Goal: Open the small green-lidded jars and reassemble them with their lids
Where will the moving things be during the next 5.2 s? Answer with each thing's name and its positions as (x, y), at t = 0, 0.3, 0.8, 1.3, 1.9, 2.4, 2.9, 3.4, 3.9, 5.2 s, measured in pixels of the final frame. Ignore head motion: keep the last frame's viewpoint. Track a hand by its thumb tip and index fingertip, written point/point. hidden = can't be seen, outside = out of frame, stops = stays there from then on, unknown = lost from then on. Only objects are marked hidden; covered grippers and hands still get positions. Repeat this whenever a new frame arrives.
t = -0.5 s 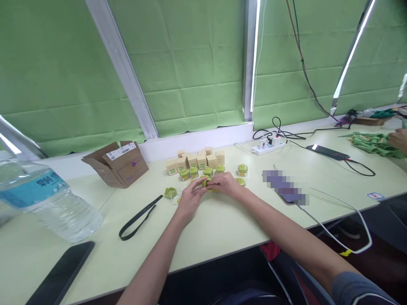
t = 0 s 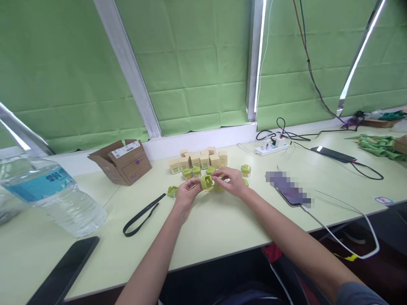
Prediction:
green jar lid: (207, 181) (208, 183) (208, 185) (208, 184) (178, 179) (191, 180) (200, 182) (201, 179) (201, 180) hidden
white inner cup: hidden hidden hidden hidden (188, 188) (206, 175) (206, 177) (206, 177) (206, 181) (203, 183)
left hand: (203, 183)/(201, 182) (207, 187)/(204, 185) (204, 184)/(200, 188) (210, 188)/(210, 180) (176, 172)/(178, 171) (194, 176)/(191, 171) (202, 181)/(200, 175) (203, 182)/(200, 175) (204, 182)/(201, 176) (199, 180)/(201, 175)
right hand: (213, 178)/(210, 176) (212, 183)/(213, 190) (211, 182)/(211, 187) (209, 184)/(212, 190) (191, 192)/(189, 185) (202, 183)/(204, 170) (205, 181)/(205, 174) (207, 177)/(207, 174) (205, 184)/(204, 179) (202, 186)/(198, 177)

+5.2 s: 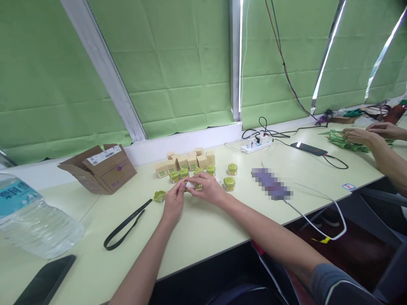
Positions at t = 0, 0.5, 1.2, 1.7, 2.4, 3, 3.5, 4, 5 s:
green jar lid: hidden (173, 186) (176, 178) (182, 179) (179, 180) (179, 182) (186, 180) (193, 180) (193, 181)
white inner cup: (189, 186) (173, 180) (182, 179) (187, 181) (185, 181) (185, 182) hidden hidden hidden
clear jar base: hidden (185, 185) (193, 180) (193, 181) (192, 180) (191, 181) (191, 181) (194, 186) (193, 186)
small green-lidded jar: hidden hidden hidden hidden hidden hidden (173, 176) (171, 180) (182, 185)
left hand: (186, 183)/(188, 178) (169, 178)/(172, 175) (179, 183)/(174, 172) (184, 185)/(179, 173) (181, 183)/(181, 179) (182, 185)/(181, 177) (188, 184)/(187, 176) (176, 185)/(176, 174) (162, 203)/(165, 193)
right hand: (189, 189)/(184, 180) (186, 181)/(185, 179) (191, 188)/(185, 169) (190, 190)/(187, 175) (190, 188)/(186, 172) (189, 190)/(186, 172) (187, 191)/(186, 176) (196, 178)/(193, 172) (196, 190)/(197, 193)

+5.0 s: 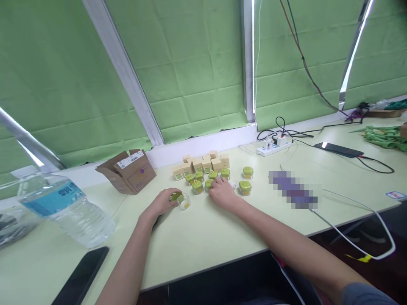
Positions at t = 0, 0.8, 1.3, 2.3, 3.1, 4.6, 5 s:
green jar lid: (176, 196) (198, 183) (202, 188) (203, 187) (205, 187) (207, 187) (216, 195)
left hand: (179, 204)/(182, 194) (202, 187)/(200, 177) (208, 196)/(205, 182) (207, 194)/(205, 181) (208, 194)/(206, 181) (205, 189)/(208, 181) (209, 188)/(206, 188)
right hand: (212, 192)/(212, 196) (207, 185)/(204, 183) (207, 188)/(205, 189) (207, 191)/(204, 193) (206, 190)/(205, 194) (207, 187)/(206, 188) (228, 177)/(228, 178)

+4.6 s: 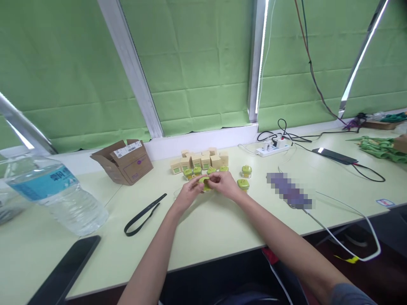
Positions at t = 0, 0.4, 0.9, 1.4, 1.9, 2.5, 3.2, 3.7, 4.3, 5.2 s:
green jar lid: (205, 183) (214, 191) (232, 208) (204, 183) (199, 183) (200, 185) (200, 182) hidden hidden (202, 185)
white inner cup: hidden (229, 183) (228, 182) (218, 167) (207, 181) (206, 183) (206, 183) (207, 185) (206, 185) (206, 181)
left hand: (204, 184)/(207, 177) (207, 184)/(204, 184) (235, 219)/(236, 201) (211, 189)/(203, 180) (208, 189)/(200, 178) (209, 189)/(204, 179) (203, 184)/(205, 177) (203, 184)/(205, 178) (202, 184)/(204, 179) (209, 190)/(205, 174)
right hand: (206, 183)/(204, 184) (226, 174)/(226, 175) (228, 185)/(228, 180) (218, 171)/(218, 163) (208, 186)/(208, 177) (205, 186)/(205, 180) (206, 188)/(203, 180) (207, 188)/(202, 181) (206, 188)/(201, 181) (207, 184)/(202, 176)

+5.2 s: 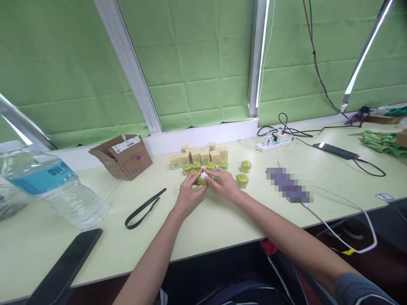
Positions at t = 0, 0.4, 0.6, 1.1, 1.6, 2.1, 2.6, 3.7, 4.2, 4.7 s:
green jar lid: (200, 180) (175, 171) (167, 173) (188, 174) (196, 177) (190, 176) (200, 188) hidden (197, 179) (197, 179)
white inner cup: (204, 175) (176, 166) (169, 168) (194, 173) (200, 177) hidden hidden hidden hidden hidden
clear jar base: (177, 190) (177, 190) (180, 190) (202, 174) (203, 177) (193, 182) (200, 193) hidden hidden hidden
left hand: (208, 185)/(204, 169) (182, 171)/(176, 165) (175, 170)/(167, 164) (196, 179)/(190, 169) (200, 185)/(196, 170) (196, 177)/(196, 171) (205, 192)/(206, 185) (200, 182)/(199, 192) (211, 201)/(214, 194) (210, 199)/(212, 190)
right hand: (205, 178)/(201, 170) (199, 183)/(194, 183) (179, 196)/(180, 185) (199, 184)/(199, 164) (201, 184)/(198, 170) (188, 193)/(189, 177) (215, 166)/(218, 175) (207, 174)/(205, 174) (188, 203)/(184, 201) (189, 203)/(186, 202)

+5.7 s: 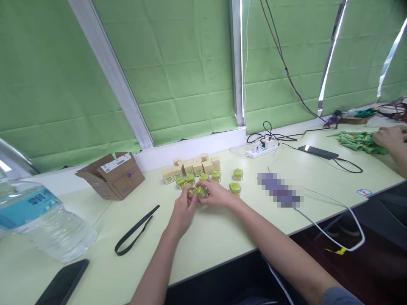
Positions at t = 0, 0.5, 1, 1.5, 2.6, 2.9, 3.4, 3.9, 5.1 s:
green jar lid: (200, 191) (194, 191) (193, 193) (193, 194) (190, 192) (189, 192) (190, 192) (191, 194) (194, 195)
left hand: (196, 195)/(196, 191) (189, 190)/(190, 189) (189, 191)/(189, 198) (189, 191)/(190, 197) (185, 189)/(186, 194) (183, 189)/(184, 194) (184, 189)/(185, 194) (185, 189)/(186, 195) (188, 192)/(190, 196)
right hand: (199, 201)/(196, 187) (197, 200)/(193, 180) (195, 196)/(191, 188) (193, 195)/(191, 188) (195, 196)/(193, 188) (198, 198)/(198, 190) (203, 202)/(208, 196) (208, 200)/(213, 196) (190, 203)/(191, 192)

